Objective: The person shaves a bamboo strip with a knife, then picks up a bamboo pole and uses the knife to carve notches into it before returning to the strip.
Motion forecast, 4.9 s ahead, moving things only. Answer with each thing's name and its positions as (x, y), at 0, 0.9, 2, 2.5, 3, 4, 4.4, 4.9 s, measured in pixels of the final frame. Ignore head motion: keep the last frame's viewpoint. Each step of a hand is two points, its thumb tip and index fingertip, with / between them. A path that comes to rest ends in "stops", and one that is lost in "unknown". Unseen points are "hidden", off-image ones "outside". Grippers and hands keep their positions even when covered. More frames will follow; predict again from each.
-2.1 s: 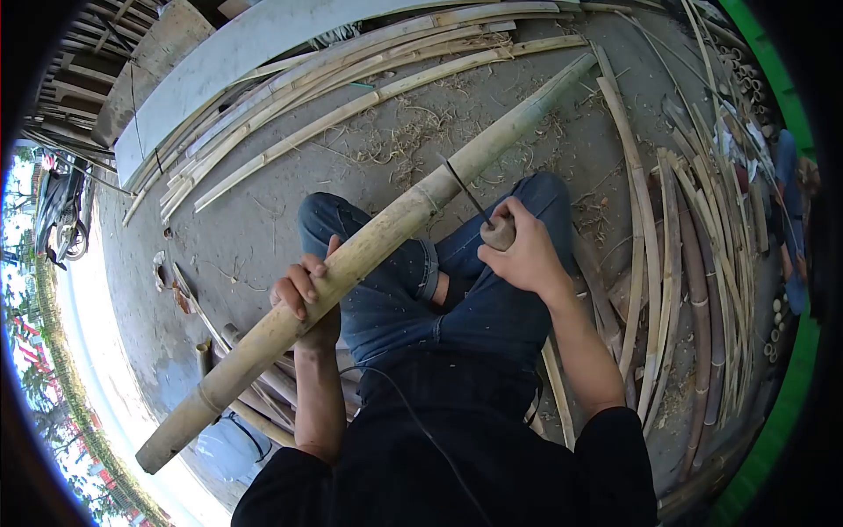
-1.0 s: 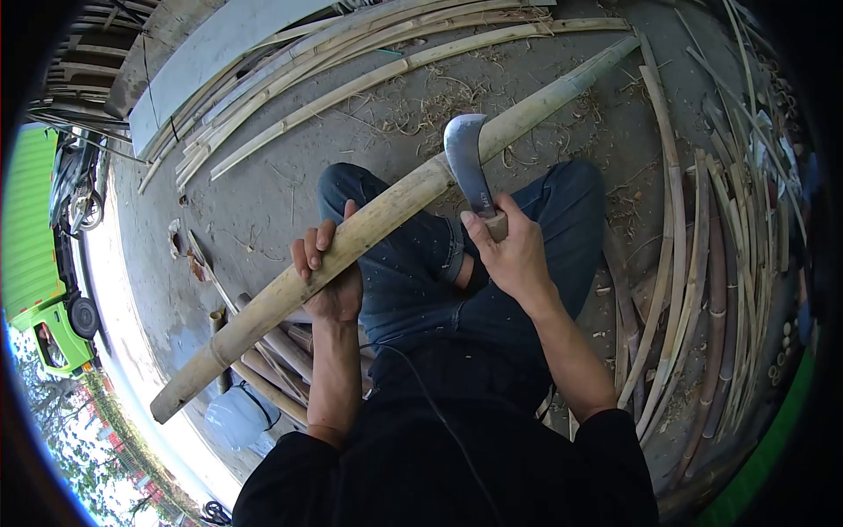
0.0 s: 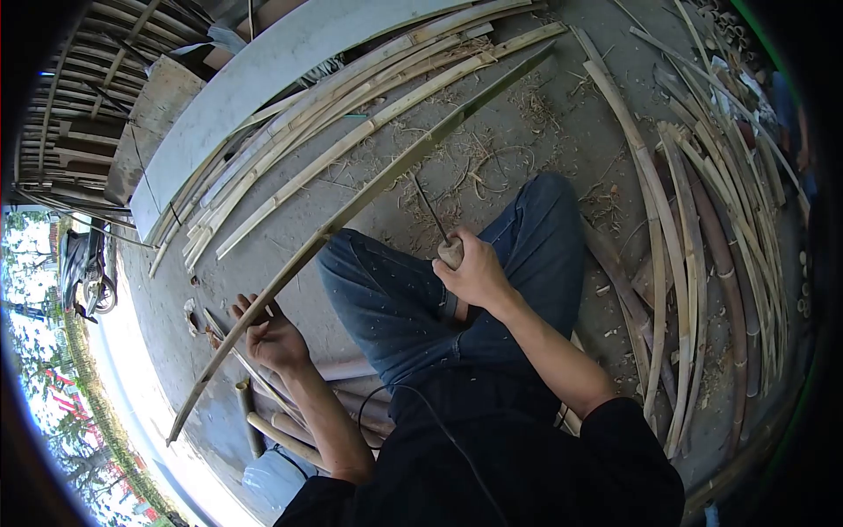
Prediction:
wide split bamboo strip: (353, 209) (330, 237) (322, 249) (330, 249) stops
curved knife with wooden handle: (437, 223) (444, 144) (477, 112) (445, 142) (442, 122) (429, 136) (435, 161) (427, 139)
left hand: (240, 322)/(238, 307) (216, 352)/(220, 347) (211, 364)/(214, 357) (213, 370)/(221, 368) (216, 378)/(221, 374) (216, 381)/(221, 379) (224, 371)/(229, 366) (220, 384)/(222, 374)
right hand: (438, 261)/(452, 238) (464, 173)/(470, 157) (485, 152)/(485, 138) (460, 174)/(462, 153) (459, 167)/(459, 151) (460, 170)/(456, 142) (462, 182)/(458, 165) (467, 162)/(467, 145)

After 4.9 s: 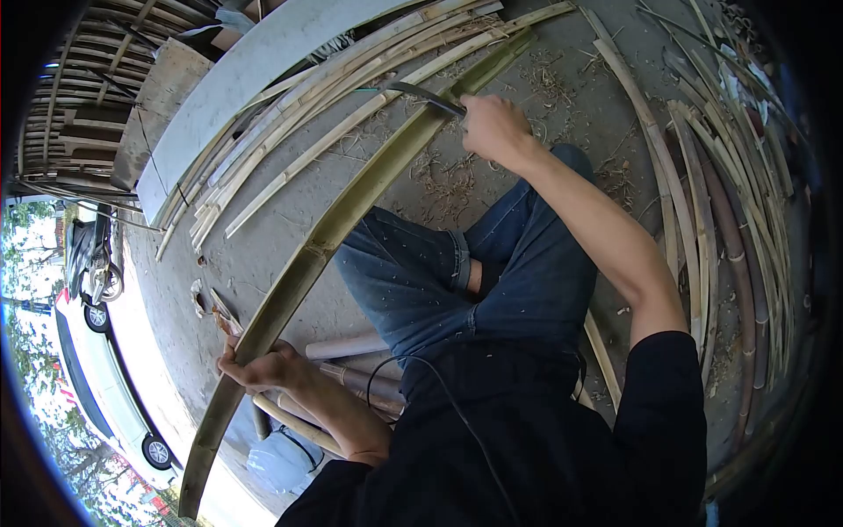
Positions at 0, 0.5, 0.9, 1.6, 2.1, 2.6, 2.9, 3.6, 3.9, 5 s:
wide split bamboo strip: (342, 217) (337, 213) (331, 212) (338, 218) (329, 207) (336, 223) (335, 290) (318, 215) (332, 197) (345, 221)
curved knife with wooden handle: (441, 103) (477, 81) (435, 102) (429, 111) (442, 107) (468, 74) (530, 83) (480, 132) (418, 170) (444, 132)
left hand: (223, 353)/(226, 343) (207, 352)/(213, 349) (211, 344)/(216, 339) (222, 350)/(228, 346) (213, 330)/(219, 327) (227, 348)/(230, 350) (218, 420)/(225, 419) (213, 354)/(210, 307) (243, 274)/(268, 269) (229, 332)/(254, 330)
right hand: (482, 126)/(481, 109) (490, 122)/(491, 107) (466, 134)/(464, 115) (473, 129)/(470, 107) (472, 126)/(469, 112) (504, 101)/(506, 98) (533, 114)/(542, 105) (471, 167)/(478, 156) (431, 203)/(434, 179) (474, 159)/(481, 147)

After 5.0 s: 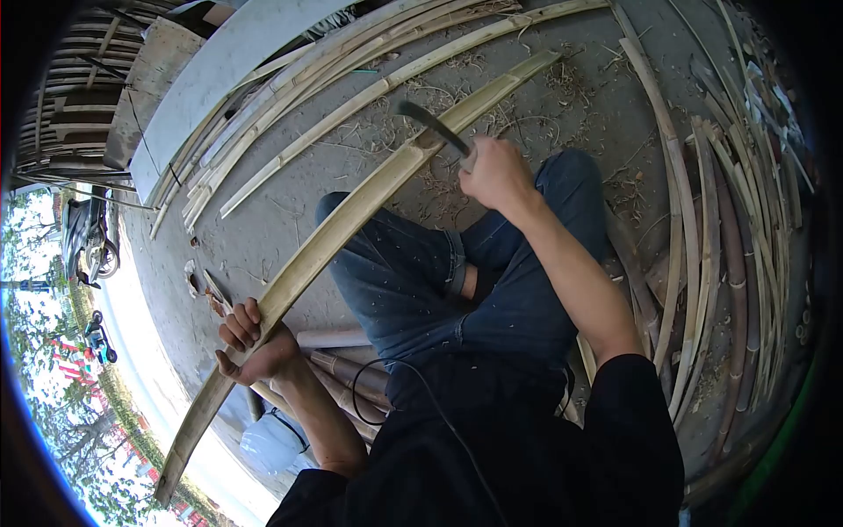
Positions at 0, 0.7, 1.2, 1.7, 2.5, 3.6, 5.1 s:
wide split bamboo strip: (332, 236) (334, 237) (332, 232) (324, 256) (331, 250) (330, 255) (339, 232)
curved knife with wooden handle: (447, 134) (433, 173) (456, 134) (427, 165) (445, 151) (460, 149) (453, 141)
left hand: (216, 357)/(241, 351) (210, 376)/(234, 359) (196, 376)/(220, 363) (205, 384)/(228, 371) (210, 386)/(235, 369) (192, 419)/(208, 401) (175, 409)/(186, 398)
right hand: (478, 168)/(487, 153) (482, 190)/(486, 175) (497, 161)/(500, 150) (477, 183)/(478, 169) (491, 168)/(496, 154) (501, 169)/(504, 156) (493, 153)/(500, 140)

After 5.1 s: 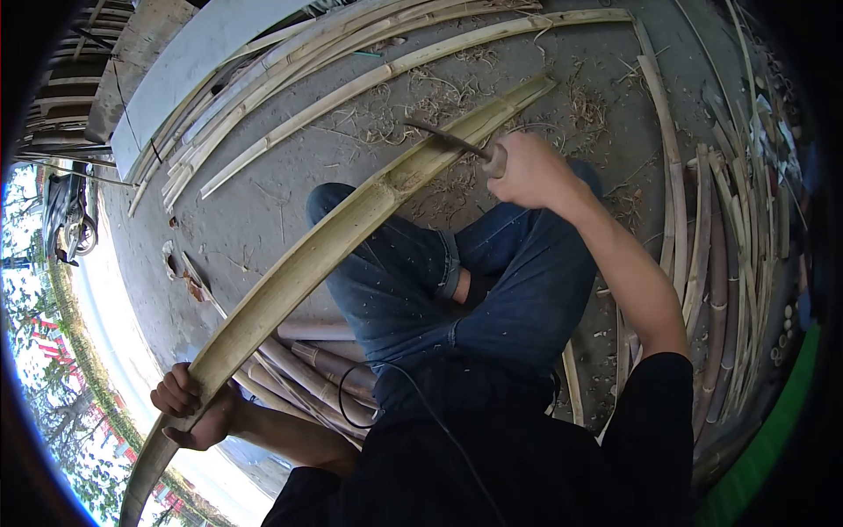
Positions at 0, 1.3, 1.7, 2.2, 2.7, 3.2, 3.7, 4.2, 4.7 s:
wide split bamboo strip: (336, 237) (328, 215) (325, 231) (322, 238) (321, 235) (314, 237) (277, 241) (295, 233) (330, 223)
curved knife with wooden handle: (465, 146) (479, 193) (440, 172) (488, 130) (495, 124) (480, 124) (453, 172) (498, 144) (462, 161)
left hand: (169, 435)/(177, 418) (221, 293)/(230, 255) (212, 303)/(234, 316) (210, 317)/(233, 328) (192, 339)/(214, 347) (176, 362)/(195, 359) (172, 373)/(186, 370) (177, 370)/(157, 345) (191, 383)/(155, 348)
right hand: (507, 164)/(514, 151) (472, 237)/(488, 215) (463, 206)/(476, 184) (494, 177)/(504, 168) (500, 162)/(507, 157) (495, 158)/(502, 148) (472, 197)/(479, 184) (500, 174)/(492, 164) (474, 186)/(477, 161)

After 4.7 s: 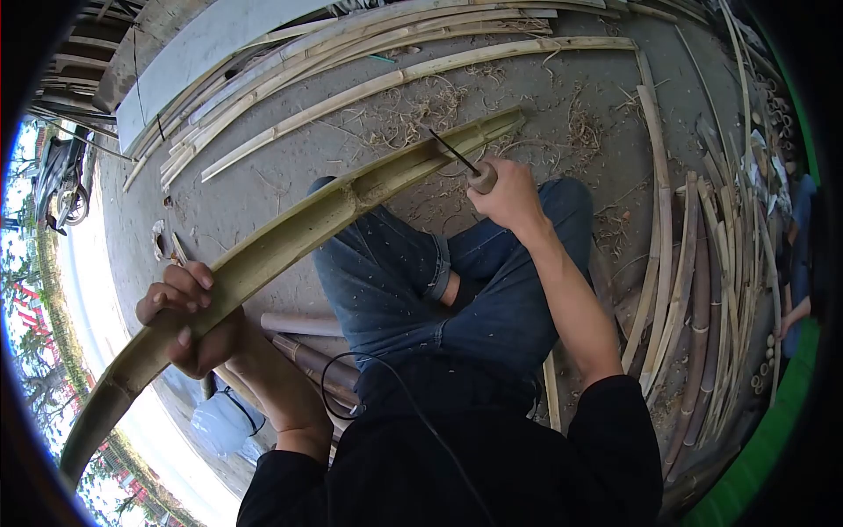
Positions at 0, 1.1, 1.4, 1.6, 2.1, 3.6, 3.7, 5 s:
wide split bamboo strip: (345, 198) (378, 227) (368, 209) (372, 210) (369, 215) (373, 217) (374, 216) (382, 233)
curved knife with wooden handle: (466, 163) (494, 151) (478, 160) (486, 160) (487, 159) (519, 137) (521, 139) (491, 149)
left hand: (180, 342)/(150, 297) (229, 402)/(209, 387) (210, 373)/(184, 349) (213, 378)/(186, 347) (217, 379)/(189, 346) (214, 387)/(193, 366) (215, 387)/(194, 367) (246, 409)/(224, 395)
right hand: (475, 187)/(479, 165) (505, 194)/(516, 181) (498, 195)/(508, 179) (503, 193)/(511, 176) (502, 193)/(511, 178) (522, 177)/(545, 150) (522, 179)/(545, 152) (507, 183)/(516, 174)

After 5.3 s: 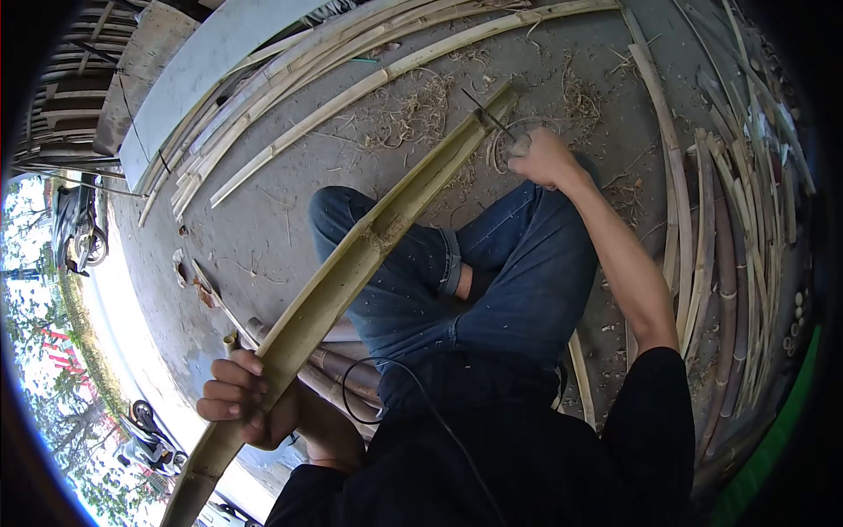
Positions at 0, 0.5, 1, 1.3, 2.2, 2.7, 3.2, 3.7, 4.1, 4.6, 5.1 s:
wide split bamboo strip: (366, 244) (353, 232) (313, 223) (271, 252) (303, 224) (293, 223) (260, 244) (326, 240) (348, 233) (347, 238) (360, 232)
curved knife with wooden handle: (502, 128) (494, 128) (509, 95) (522, 104) (508, 95) (529, 93) (501, 121) (502, 121) (502, 107) (495, 136) (493, 127)
left hand: (251, 419)/(234, 413) (223, 380)/(199, 381) (206, 340)/(186, 317) (181, 370)/(166, 354) (205, 322)/(205, 322) (199, 315)/(207, 305) (167, 319)/(173, 295) (216, 324)/(238, 315) (221, 334)/(244, 332) (214, 354)/(239, 354) (217, 353)/(243, 355)
right hand: (516, 166)/(527, 156) (510, 161)/(522, 152) (520, 126)/(530, 121) (532, 133)/(544, 122) (518, 127)/(526, 116) (524, 120)/(541, 118) (489, 152)/(501, 142) (504, 155)/(515, 137) (514, 147)/(523, 130) (514, 161)/(524, 139) (509, 158)/(519, 145)

